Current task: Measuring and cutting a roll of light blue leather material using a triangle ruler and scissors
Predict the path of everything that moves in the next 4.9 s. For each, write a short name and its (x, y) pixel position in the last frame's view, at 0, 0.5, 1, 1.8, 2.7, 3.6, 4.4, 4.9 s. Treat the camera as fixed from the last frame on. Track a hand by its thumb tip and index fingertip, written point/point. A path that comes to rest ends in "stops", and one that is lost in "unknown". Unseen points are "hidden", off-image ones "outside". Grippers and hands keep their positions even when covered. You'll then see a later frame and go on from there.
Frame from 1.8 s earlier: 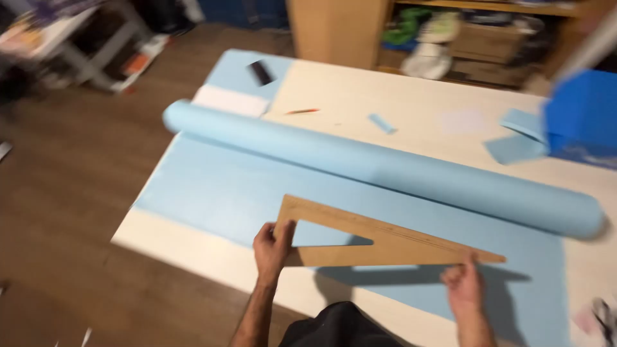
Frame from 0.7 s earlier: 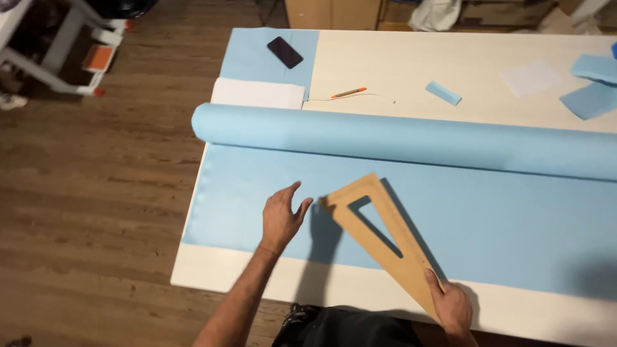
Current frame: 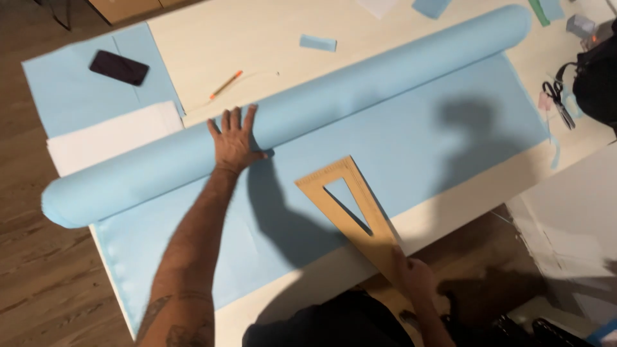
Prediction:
wooden triangle ruler: (361, 223) (269, 237) (159, 279) (125, 268) (122, 274) (104, 302) stops
roll of light blue leather: (313, 109) (314, 105) (314, 105) (314, 105) hidden (246, 133) (234, 110) (213, 122)
left hand: (266, 159)/(253, 106) (258, 248)/(240, 226) (156, 284)/(142, 262) (178, 296)/(172, 267) (174, 303)/(164, 277) (151, 214)/(122, 167) (130, 175)/(111, 127) (130, 182)/(109, 132)
right hand: (396, 248)/(401, 276) (317, 257)/(331, 270) (213, 306)/(215, 294) (213, 300)/(210, 286) (211, 301)/(207, 288) (168, 318)/(175, 287) (230, 246)/(242, 230) (252, 224)/(275, 200)

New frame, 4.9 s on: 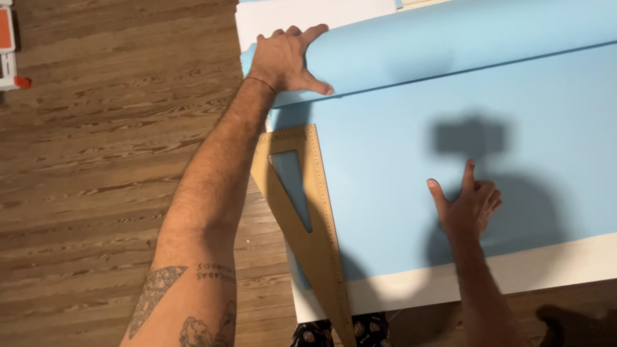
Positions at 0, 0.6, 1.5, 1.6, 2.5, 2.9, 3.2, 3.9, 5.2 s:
wooden triangle ruler: (307, 220) (307, 220) (307, 220) (307, 220) (293, 216) stops
roll of light blue leather: (472, 37) (469, 35) hidden hidden hidden (395, 57) stops
small red tailor's chalk: hidden hidden hidden hidden hidden (382, 135) (322, 125) (307, 122) (315, 123)
left hand: (329, 93)/(322, 25) (328, 65)/(308, 18) unknown
right hand: (431, 183)/(470, 163) (429, 188)/(469, 170) (428, 175)/(461, 164) (432, 175)/(460, 165) (465, 185)/(465, 167) (382, 138)/(381, 141) (323, 124)/(320, 123) (311, 122)/(306, 121) (317, 123)/(315, 121)

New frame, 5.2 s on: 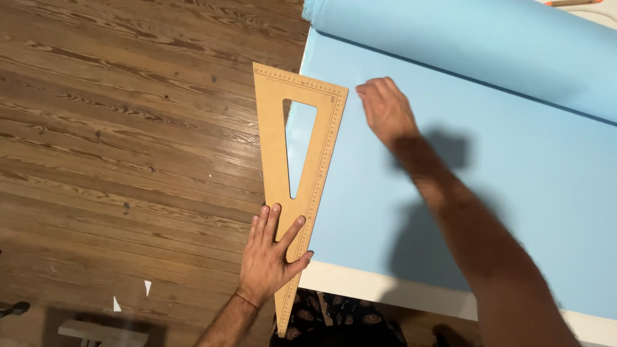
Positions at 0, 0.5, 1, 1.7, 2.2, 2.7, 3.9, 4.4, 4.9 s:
wooden triangle ruler: (294, 187) (294, 190) (290, 196) (314, 194) (424, 211) (432, 216) (427, 218) stops
small red tailor's chalk: (359, 92) hidden hidden (475, 230) (490, 240) (485, 237) (489, 234) (497, 135) (476, 123)
left hand: (311, 254)/(301, 218) (290, 243)/(298, 219) (275, 245)/(263, 216) (331, 251)/(333, 228) (419, 265)/(416, 239) (428, 267)/(425, 244) (428, 269)/(423, 245) (431, 277)/(428, 251) (439, 280)/(429, 251)
right hand: (361, 93)/(359, 90) (442, 177)/(442, 174) (483, 243)/(481, 238) (475, 231)/(475, 232) (491, 242)/(489, 240) (486, 239)/(486, 237) (491, 236)/(489, 235) (501, 136)/(498, 132) (481, 125)/(478, 121)

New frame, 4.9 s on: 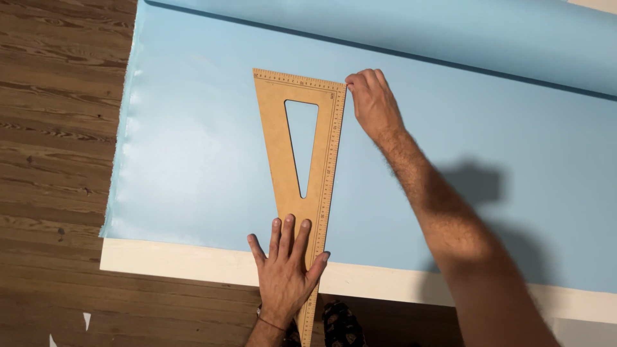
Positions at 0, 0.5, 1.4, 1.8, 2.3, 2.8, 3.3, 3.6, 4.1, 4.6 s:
wooden triangle ruler: (303, 187) (303, 187) (303, 187) (304, 196) (292, 184) (299, 175) (297, 173) stops
small red tailor's chalk: (348, 85) (346, 85) (368, 113) (455, 261) (455, 215) (395, 199) (389, 196) (390, 200) (389, 192) (342, 75)
left hand: (327, 254)/(306, 220) (323, 252)/(304, 221) (325, 252)/(307, 221) (312, 258)/(307, 227) (299, 243)/(294, 216) (304, 236)/(296, 207) (302, 233)/(295, 207) (301, 235)/(295, 209) (304, 235)/(294, 208) (307, 237)/(304, 211)
right hand: (354, 86)/(349, 82) (350, 85)/(348, 84) (374, 122)/(370, 126) (458, 263)/(447, 266) (456, 216)/(457, 214) (399, 202)/(397, 197) (393, 200)/(388, 196) (393, 204)/(389, 200) (390, 191)/(391, 191) (347, 75)/(345, 74)

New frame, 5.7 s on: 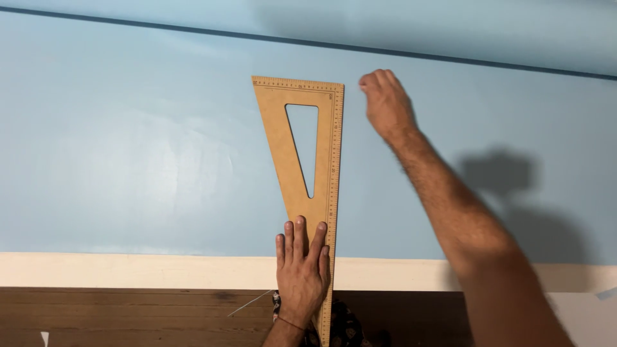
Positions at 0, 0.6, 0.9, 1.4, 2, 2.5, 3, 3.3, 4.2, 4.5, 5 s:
wooden triangle ruler: (309, 188) (309, 188) (315, 194) (348, 193) (349, 190) (348, 193) (351, 200) (352, 206) (352, 206) (352, 206) (347, 205)
small red tailor's chalk: (362, 86) (363, 86) (501, 145) (485, 196) (460, 205) (457, 204) (452, 209) (456, 191) (382, 97) (382, 96) (481, 123)
left hand: (326, 251)/(322, 225) (325, 251)/(322, 226) (329, 255)/(328, 228) (359, 253)/(356, 227) (348, 248)/(341, 224) (350, 247)/(343, 223) (349, 249)/(343, 224) (350, 252)/(343, 226) (352, 265)/(352, 239) stops
right hand: (367, 88)/(361, 87) (368, 87)/(362, 86) (504, 145)/(502, 143) (490, 198)/(487, 195) (465, 209)/(461, 205) (459, 205)/(458, 205) (456, 207)/(455, 206) (453, 189)/(454, 190) (391, 98)/(384, 98) (393, 98)/(387, 98) (482, 129)/(479, 125)

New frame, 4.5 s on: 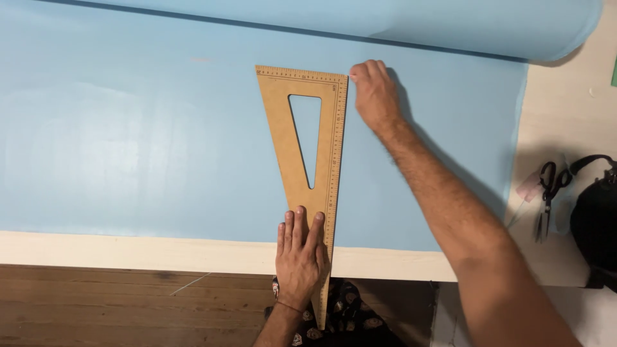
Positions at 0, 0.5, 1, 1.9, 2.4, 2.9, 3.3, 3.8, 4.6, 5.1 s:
wooden triangle ruler: (311, 179) (309, 178) (400, 185) (390, 180) (378, 178) (378, 178) (378, 178) (378, 178) (528, 176) (409, 242)
small red tailor's chalk: (353, 76) (444, 104) hidden hidden hidden (430, 69) (426, 70) outside hidden hidden
left hand: (319, 241)/(320, 214) (316, 238)/(316, 211) (395, 249)/(399, 219) (409, 245)/(406, 218) (408, 244)/(404, 216) (402, 240)/(397, 209) (401, 240)/(396, 209) (481, 214)/(476, 177) (510, 323)/(500, 285) outside
right hand: (363, 78)/(357, 79) (444, 109)/(443, 106) (469, 234)/(467, 228) (460, 241)/(456, 240) (474, 199)/(471, 195) (437, 66)/(434, 69) (438, 74)/(428, 71) outside (547, 186)/(555, 169) (428, 266)/(425, 245)

